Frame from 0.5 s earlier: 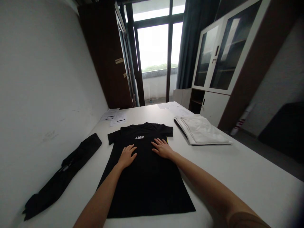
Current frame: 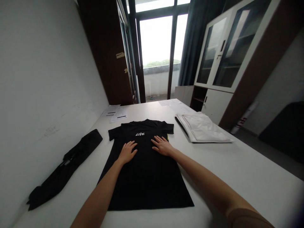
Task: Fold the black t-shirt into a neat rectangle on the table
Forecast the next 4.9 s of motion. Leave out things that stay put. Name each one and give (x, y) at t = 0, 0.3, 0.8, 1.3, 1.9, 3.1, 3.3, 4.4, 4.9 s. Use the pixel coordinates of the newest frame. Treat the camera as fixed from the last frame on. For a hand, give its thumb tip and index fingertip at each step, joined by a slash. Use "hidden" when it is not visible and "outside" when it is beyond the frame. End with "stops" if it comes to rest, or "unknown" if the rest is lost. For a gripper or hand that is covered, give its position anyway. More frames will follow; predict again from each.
left hand: (136, 150)/(138, 144) (136, 149)/(136, 144) (128, 147)/(126, 142) (136, 150)/(134, 142) (139, 151)/(136, 143) (150, 141)/(147, 135) (151, 137)/(149, 132) (120, 138)/(117, 135) (120, 138)/(115, 136)
right hand: (152, 149)/(151, 141) (149, 152)/(146, 144) (148, 153)/(145, 143) (151, 147)/(150, 140) (146, 150)/(144, 141) (155, 136)/(155, 131) stops

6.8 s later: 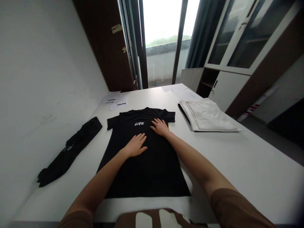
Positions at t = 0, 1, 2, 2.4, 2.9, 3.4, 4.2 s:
left hand: (147, 148)/(147, 137) (149, 152)/(150, 144) (129, 128)/(127, 124) (131, 128)/(126, 123) (140, 128)/(136, 123) (164, 144)/(162, 133) (122, 135)/(120, 129)

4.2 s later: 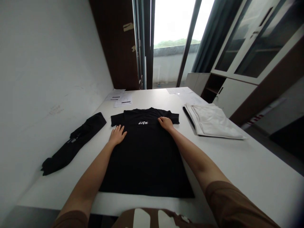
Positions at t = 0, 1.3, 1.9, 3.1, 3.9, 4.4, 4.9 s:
right hand: (158, 119)/(158, 120) (153, 126)/(155, 120) (155, 130)/(157, 123) (142, 143)/(141, 133) (156, 129)/(158, 123) stops

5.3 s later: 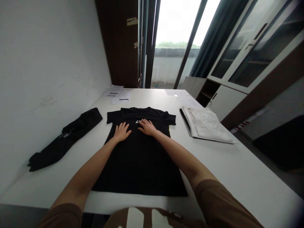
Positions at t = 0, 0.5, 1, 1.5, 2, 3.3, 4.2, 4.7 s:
left hand: (130, 130)/(128, 125) (130, 131)/(129, 125) (130, 131)/(129, 125) (130, 131)/(129, 125) (129, 132)/(129, 126) (174, 174)/(177, 160) (178, 173)/(180, 175) (160, 166)/(169, 167)
right hand: (138, 129)/(139, 122) (147, 118)/(149, 115) (148, 127)/(148, 120) (156, 124)/(158, 120) (139, 143)/(138, 133) (169, 118)/(170, 113) (171, 116)/(172, 115) (159, 111)/(160, 107)

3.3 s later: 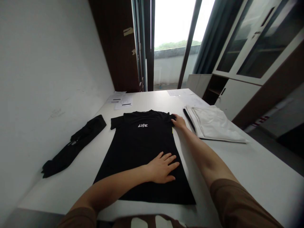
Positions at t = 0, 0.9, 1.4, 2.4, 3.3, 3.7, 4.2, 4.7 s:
black t-shirt: (144, 148) (144, 148) (142, 149) (142, 150) (141, 149) (141, 150) (135, 150) (133, 149)
left hand: (177, 180)/(180, 164) (181, 179)/(184, 180) (162, 171)/(172, 171) (162, 168)/(167, 164) (167, 168)/(167, 156) (169, 175)/(173, 179) (147, 179)/(152, 184) (139, 182)/(146, 182)
right hand: (172, 119)/(173, 115) (174, 117)/(174, 116) (160, 113)/(160, 109) (174, 113)/(177, 111) (172, 120)/(169, 116) (166, 115)/(166, 110) (139, 114)/(139, 109) (132, 115)/(132, 112)

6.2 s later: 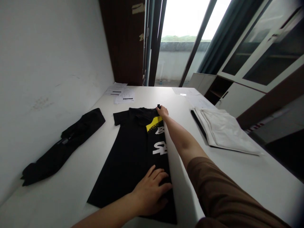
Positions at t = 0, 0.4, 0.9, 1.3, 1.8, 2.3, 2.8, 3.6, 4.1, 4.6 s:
black t-shirt: (142, 152) (144, 151) (143, 151) (143, 151) (145, 150) (145, 150) (145, 149) (144, 150) (142, 150) (152, 150)
left hand: (168, 203)/(174, 186) (176, 199)/(182, 183) (167, 192)/(173, 179) (167, 192)/(173, 179) (172, 198)/(176, 179) (172, 198)/(176, 179) (173, 202)/(176, 182) (126, 172)/(135, 167) (115, 160)/(115, 154) (133, 173)/(136, 168)
right hand: (157, 108)/(159, 108) (160, 107)/(161, 108) (161, 107)/(162, 107) (162, 115)/(164, 111) (165, 114)/(165, 114) (145, 119)/(147, 117) (143, 116)/(145, 117) (124, 119)/(125, 117) (138, 106)/(137, 105) (159, 106)/(158, 106)

